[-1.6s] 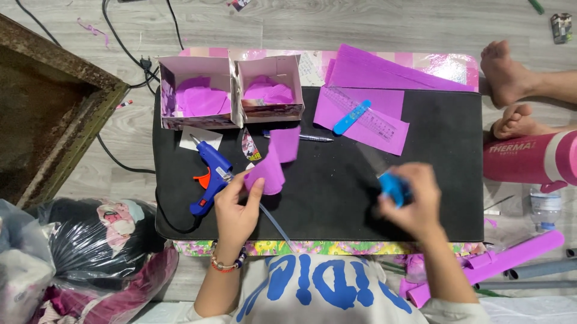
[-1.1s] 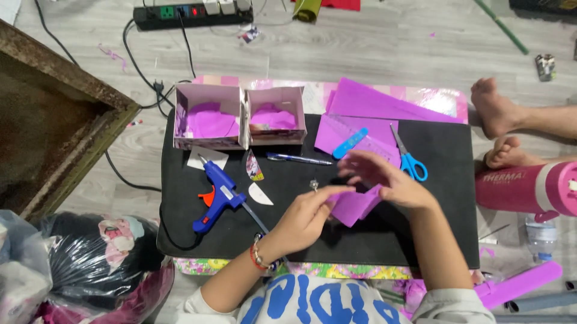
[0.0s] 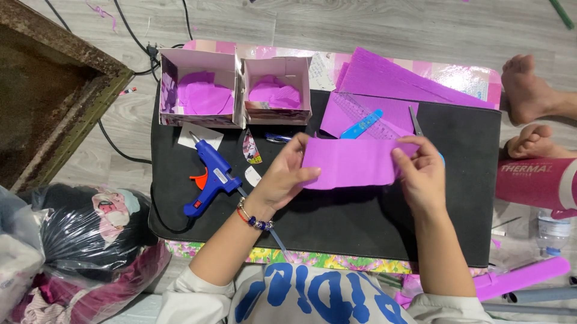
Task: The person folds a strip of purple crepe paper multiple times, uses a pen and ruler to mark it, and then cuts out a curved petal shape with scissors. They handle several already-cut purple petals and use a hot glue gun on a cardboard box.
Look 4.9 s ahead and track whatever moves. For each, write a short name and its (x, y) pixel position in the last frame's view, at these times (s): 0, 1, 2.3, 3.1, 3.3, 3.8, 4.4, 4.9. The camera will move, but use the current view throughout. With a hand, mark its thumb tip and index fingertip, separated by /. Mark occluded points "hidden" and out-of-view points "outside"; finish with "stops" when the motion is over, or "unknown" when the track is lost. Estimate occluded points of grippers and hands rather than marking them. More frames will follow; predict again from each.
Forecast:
purple crepe paper strip: (355, 163) (370, 148) (368, 155) (366, 153) (361, 154) (361, 153) (355, 150) (345, 157)
left hand: (322, 174)/(316, 144) (302, 142)/(304, 140) (275, 140)/(280, 151) (259, 136)/(265, 146) (251, 135)/(257, 148) (259, 138)/(265, 149) (276, 133)/(280, 150) (278, 134)/(280, 151)
right hand: (396, 153)/(401, 143) (437, 140)/(440, 142) (471, 144)/(457, 168) (479, 143)/(467, 168) (477, 144)/(464, 170) (469, 142)/(457, 168) (444, 143)/(427, 159) (407, 152)/(406, 156)

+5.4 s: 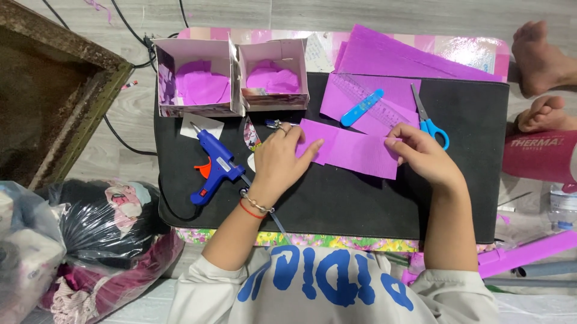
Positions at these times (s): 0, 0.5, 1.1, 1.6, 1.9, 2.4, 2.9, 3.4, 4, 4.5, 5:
purple crepe paper strip: (347, 149) (368, 147) (375, 143) (375, 144) (362, 144) (353, 154) (351, 161) (350, 163) (335, 170) (333, 146) (327, 149)
left hand: (322, 143)/(302, 143) (316, 136)/(312, 135) (321, 140)/(314, 136) (321, 142)/(322, 131) (328, 149)/(328, 140) (337, 143)/(338, 140) (321, 134)/(322, 142) (318, 145)/(317, 156) (324, 160)/(328, 163) (331, 154)/(325, 166) (343, 179)/(338, 177)
right hand: (390, 141)/(389, 146) (427, 141)/(426, 145) (448, 131)/(447, 139) (439, 135)/(441, 139) (424, 133)/(429, 119) (354, 135)/(350, 136) (347, 142)/(346, 146) (369, 166)/(364, 164) (343, 169)/(340, 150) (368, 177)/(348, 164) (343, 178)/(339, 156)

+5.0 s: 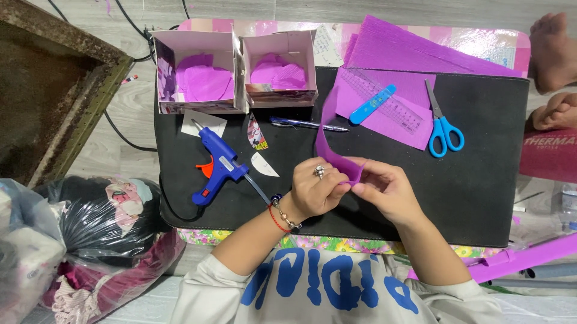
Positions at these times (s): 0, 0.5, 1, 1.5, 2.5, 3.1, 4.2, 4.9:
purple crepe paper strip: (334, 155) (354, 162) (358, 166) (364, 163) (372, 196) (353, 174) (349, 180) (344, 179)
left hand: (351, 189)/(345, 185) (344, 176)/(338, 175) (343, 164)/(340, 169) (348, 178)/(344, 175) (370, 198)/(355, 191) (349, 170)/(343, 145) (343, 166)/(342, 165) (342, 165)/(341, 165)
right hand: (350, 184)/(345, 161) (359, 179)/(365, 171) (361, 177)/(372, 167) (360, 189)/(372, 187) (389, 197)/(401, 190) (374, 165)/(385, 163) (372, 170)/(384, 169) (370, 160)/(380, 155)

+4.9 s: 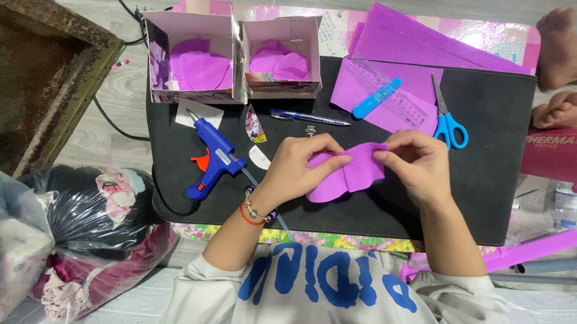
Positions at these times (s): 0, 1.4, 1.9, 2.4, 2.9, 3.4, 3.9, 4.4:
purple crepe paper strip: (348, 171) (346, 160) (350, 155) (352, 166) (359, 168) (361, 170) (375, 192) (377, 191)
left hand: (347, 157)/(345, 156) (360, 162)/(358, 157) (361, 165)/(359, 162) (361, 174)/(357, 150) (357, 171)/(358, 167) (360, 177)/(360, 173) (366, 195)/(374, 195) (370, 190)/(380, 182)
right hand: (374, 152)/(385, 147) (360, 157)/(362, 156) (363, 163)/(361, 161) (382, 162)/(378, 161) (381, 175)/(377, 160) (384, 173)/(380, 168) (389, 189)/(393, 187) (398, 193)/(401, 185)

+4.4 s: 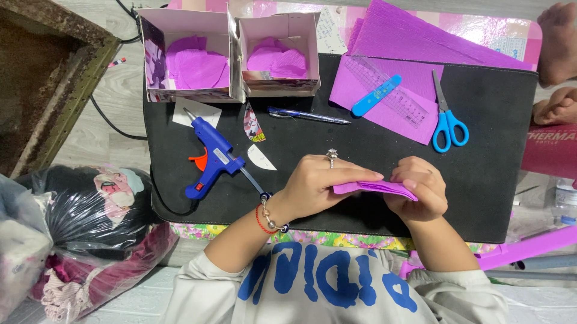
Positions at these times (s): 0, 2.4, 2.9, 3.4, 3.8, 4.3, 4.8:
purple crepe paper strip: (375, 188) (352, 139) (353, 139) (355, 143) (354, 143) (362, 171) (368, 152)
left hand: (368, 187)/(378, 179) (346, 146)/(344, 136) (347, 146)/(346, 136) (349, 151)/(347, 141) (349, 149)/(348, 144) (361, 175)/(369, 162) (355, 156)/(360, 141)
right hand: (397, 190)/(399, 182) (491, 207)/(495, 208) unknown

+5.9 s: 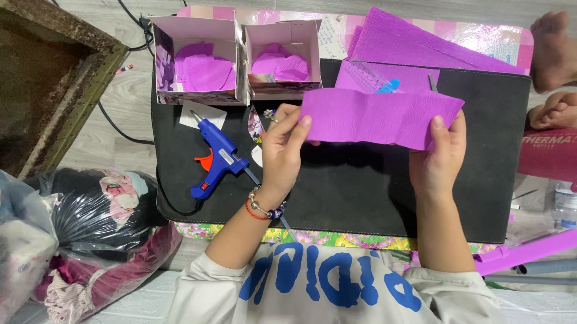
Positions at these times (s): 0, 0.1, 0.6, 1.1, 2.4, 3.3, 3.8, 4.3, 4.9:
purple crepe paper strip: (379, 118) (382, 118) (399, 141) (375, 123) (349, 171) (353, 165) (354, 157) stops
left hand: (306, 119)/(314, 102) (310, 122)/(324, 104) (347, 142)/(358, 142) (320, 123)/(313, 117) (346, 169)/(352, 145) (348, 142)/(360, 130) (353, 145)/(349, 101) (360, 139)/(354, 125) (353, 132)/(355, 118)
right hand: (439, 117)/(438, 108) (436, 119)/(434, 108) (442, 132)/(421, 113) (437, 118)/(431, 98) (369, 142)/(368, 136) (370, 142)/(370, 132) (366, 137)/(375, 123) (385, 126)/(380, 119) (375, 134)/(399, 100)

